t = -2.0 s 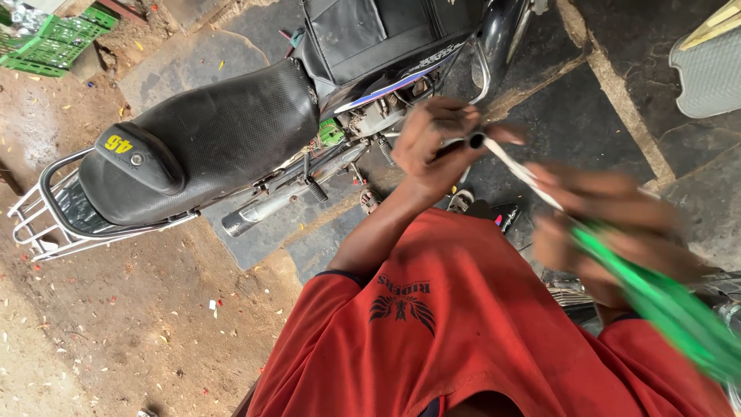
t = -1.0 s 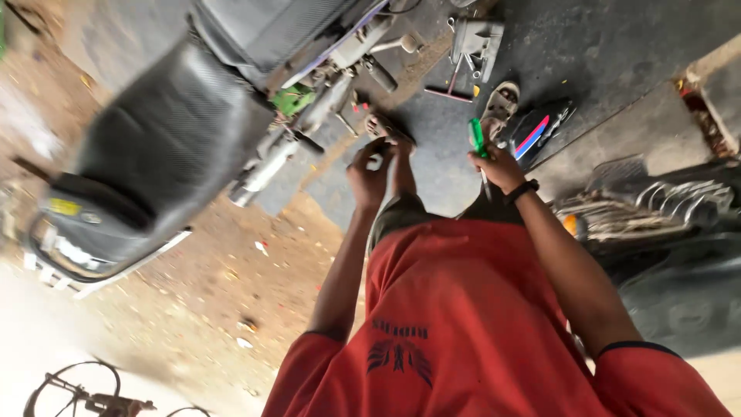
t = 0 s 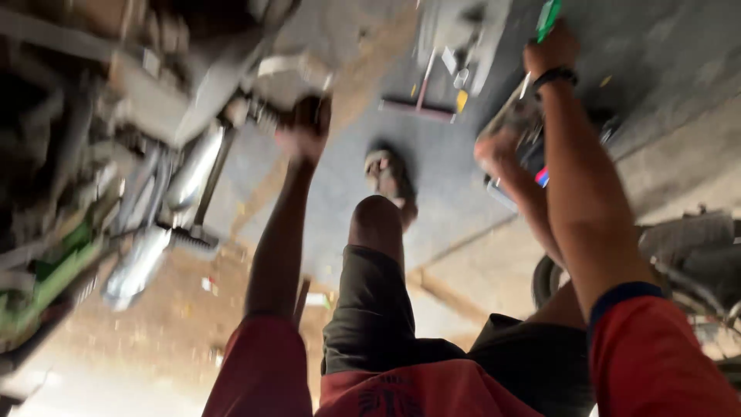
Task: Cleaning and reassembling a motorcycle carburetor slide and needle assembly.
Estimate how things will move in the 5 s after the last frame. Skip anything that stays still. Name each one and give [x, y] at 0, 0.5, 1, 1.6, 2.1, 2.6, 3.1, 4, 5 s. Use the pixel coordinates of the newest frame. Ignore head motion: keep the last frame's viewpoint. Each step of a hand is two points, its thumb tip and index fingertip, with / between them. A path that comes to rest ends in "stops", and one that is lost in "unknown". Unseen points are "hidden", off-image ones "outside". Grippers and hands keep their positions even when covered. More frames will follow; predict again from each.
green-handled screwdriver: [543, 32] hidden hidden [517, 184] stops
cylindrical metal carburetor slide with needle: [347, 130] [343, 203] [354, 206] [378, 210] hidden hidden hidden hidden [458, 153]
metal coil spring: hidden hidden [579, 98] [351, 64] [443, 135] [483, 123] [496, 154] [464, 163] [475, 116]
round carburetor cap on throttle cable: hidden hidden hidden [335, 38] [399, 108] [422, 121] [411, 126] [427, 117] [416, 104]
left hand: [335, 100]/[325, 98] [357, 192]/[345, 189] [371, 197]/[361, 193] [393, 199]/[386, 195] [369, 148]/[370, 135] [416, 142]/[410, 109] [419, 140]/[414, 108] [418, 136]/[429, 89] [430, 111]/[432, 81]
right hand: [535, 37]/[552, 28] [483, 73]/[507, 48] [557, 102]/[552, 94] [330, 66]/[337, 68] [436, 132]/[441, 126] [451, 126]/[458, 131] [480, 156]/[491, 141] [447, 172]/[472, 155] [424, 143]/[444, 129]

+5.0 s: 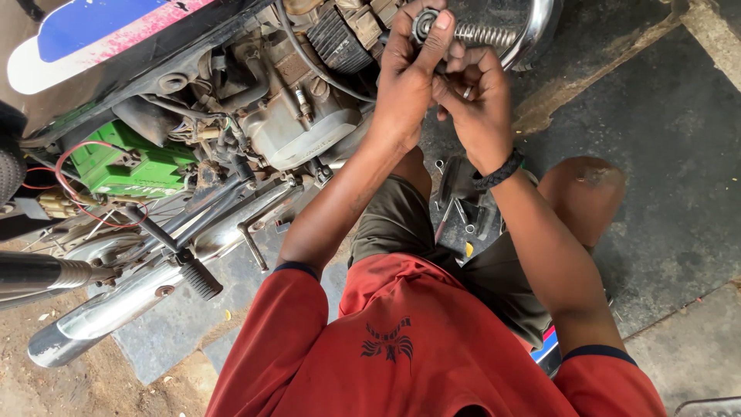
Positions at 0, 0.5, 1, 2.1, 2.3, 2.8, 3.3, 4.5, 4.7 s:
cylindrical metal carburetor slide with needle: [465, 93] [472, 98] [494, 87] [582, 87] [584, 83] [573, 93] [555, 61] [565, 74] [560, 76]
metal coil spring: [484, 36] [483, 42] [483, 45] [541, 44] [559, 45] [539, 56] [500, 16] [514, 33] [513, 36]
round carburetor cap on throttle cable: [428, 25] [429, 27] [431, 25] [479, 30] [488, 31] hidden hidden hidden hidden
left hand: [442, 24]/[444, 5] [440, 29]/[444, 7] [441, 27]/[451, 9] [515, 40]/[504, 14] [536, 38]/[532, 15] [549, 28]/[510, 38] [549, 25]/[517, 16] [526, 5]/[486, 37] [535, 5]/[497, 32]
right hand: [433, 80]/[452, 68] [435, 81]/[456, 67] [506, 74]/[485, 65] [544, 53]/[556, 38] [544, 53]/[559, 35] [526, 58]/[543, 36] [518, 38]/[539, 6] [514, 41]/[529, 15] [507, 46]/[525, 18]

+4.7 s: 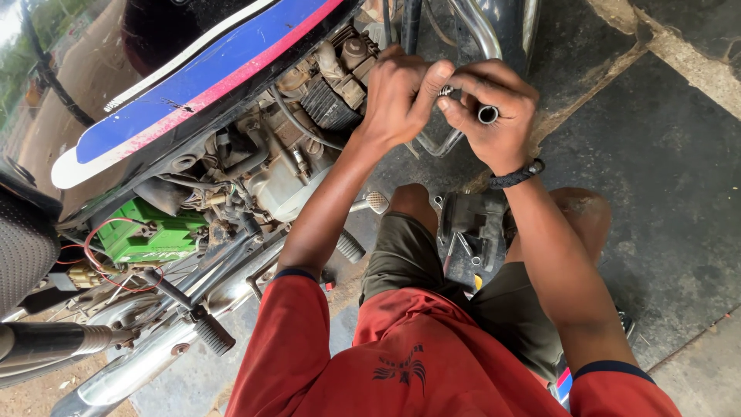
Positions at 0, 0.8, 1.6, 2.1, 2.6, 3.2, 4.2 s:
cylindrical metal carburetor slide with needle: [487, 114] [501, 110] [463, 110] [470, 107] [455, 98] [437, 81] [424, 87]
metal coil spring: [443, 90] [426, 93] [420, 101] hidden hidden hidden hidden
left hand: [449, 68]/[435, 89] [456, 75]/[441, 92] [435, 134]/[443, 88] [421, 107]/[422, 91] [410, 105]/[403, 90] [412, 110]/[407, 87] [410, 110]/[403, 94]
right hand: [441, 98]/[449, 76] [450, 92]/[461, 80] [442, 99]/[443, 108] [441, 101]/[444, 122] [475, 73]/[456, 89] [451, 74]/[431, 74] [432, 84]/[423, 71]

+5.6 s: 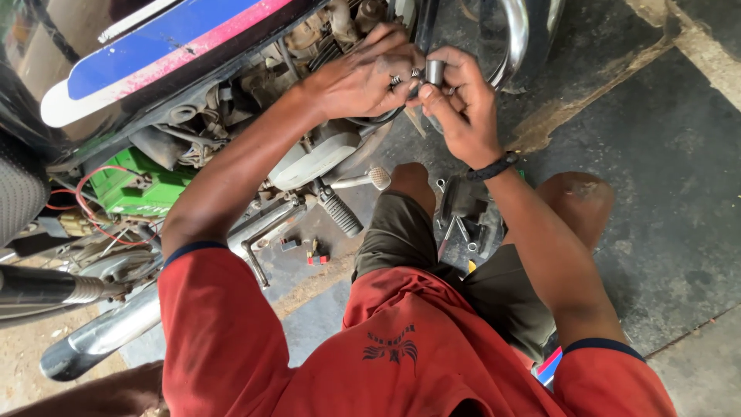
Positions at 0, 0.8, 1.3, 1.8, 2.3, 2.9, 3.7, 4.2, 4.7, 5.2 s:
cylindrical metal carburetor slide with needle: [433, 73] [431, 84] [422, 79] [418, 80] [412, 89] [412, 81] [414, 81] [408, 92] [404, 94] [396, 100]
left hand: [415, 93]/[407, 74] [401, 89]/[423, 68] [399, 79]/[401, 55] [397, 79]/[404, 55] [391, 87]/[394, 59] [392, 86]/[392, 61] [394, 85]/[406, 59] [390, 92]/[399, 75] [381, 98]/[388, 76] [387, 87]/[389, 69]
right hand: [426, 87]/[431, 58] [424, 97]/[423, 70] [419, 92]/[416, 61] [413, 92]/[414, 55] [408, 102]/[404, 66] [412, 94]/[422, 48] [405, 89]/[415, 75] [396, 100]/[406, 91] [396, 99]/[405, 94] [393, 104]/[399, 94]

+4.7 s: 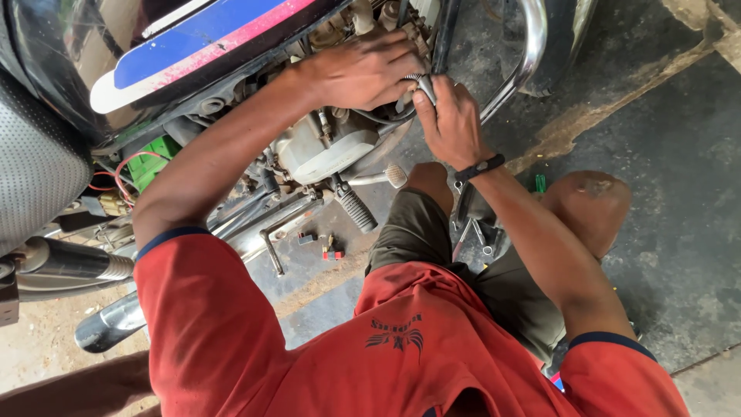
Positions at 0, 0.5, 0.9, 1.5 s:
cylindrical metal carburetor slide with needle: [426, 89] [417, 95] [422, 96] outside
left hand: [402, 93]/[411, 70] [409, 82]/[411, 63] [419, 70]/[421, 53] [388, 80]/[395, 82]
right hand: [418, 95]/[428, 90] [414, 100]/[421, 89] [412, 107]/[421, 89] [550, 33]/[547, 12]

